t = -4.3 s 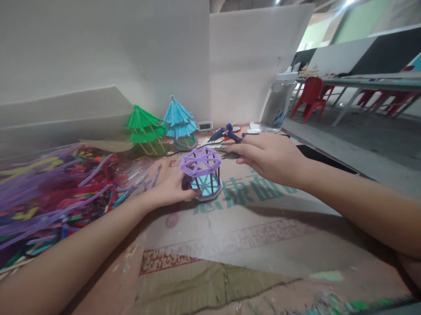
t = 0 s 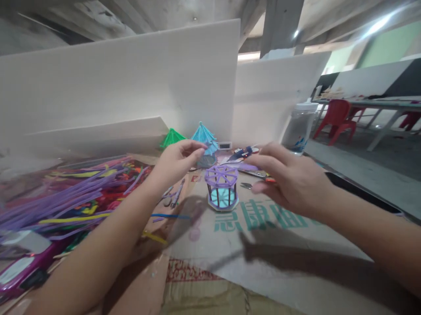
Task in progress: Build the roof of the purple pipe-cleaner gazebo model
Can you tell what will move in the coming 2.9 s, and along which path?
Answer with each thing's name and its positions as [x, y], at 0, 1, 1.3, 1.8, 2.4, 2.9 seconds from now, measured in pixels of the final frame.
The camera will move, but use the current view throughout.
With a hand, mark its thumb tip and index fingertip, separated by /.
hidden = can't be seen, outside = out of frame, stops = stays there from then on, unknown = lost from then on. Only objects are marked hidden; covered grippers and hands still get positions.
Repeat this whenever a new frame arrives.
long purple pipe cleaner: [236, 161] [260, 160] [259, 162] [269, 153] [259, 157] [263, 175]
left hand: [209, 150]/[207, 150] [212, 171]/[214, 172] [203, 179]/[207, 158] [227, 185]/[221, 187] [209, 190]/[213, 189] [204, 186]/[210, 189]
right hand: [248, 181]/[240, 167] [250, 161]/[240, 162] [249, 159]/[240, 161] [260, 153]/[243, 154] [263, 157]/[251, 162] [261, 176]/[249, 182]

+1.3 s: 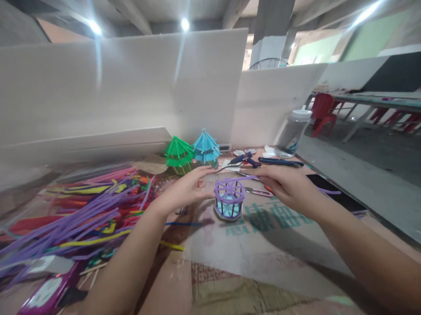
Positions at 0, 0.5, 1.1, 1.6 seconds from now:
long purple pipe cleaner: [266, 179] [278, 176] [266, 173] [269, 188]
left hand: [216, 193]/[217, 171] [239, 199]/[232, 199] [219, 199]/[222, 197] [216, 197]/[221, 200]
right hand: [258, 177]/[248, 175] [271, 177]/[254, 175] [270, 174]/[258, 177] [266, 189]/[256, 194]

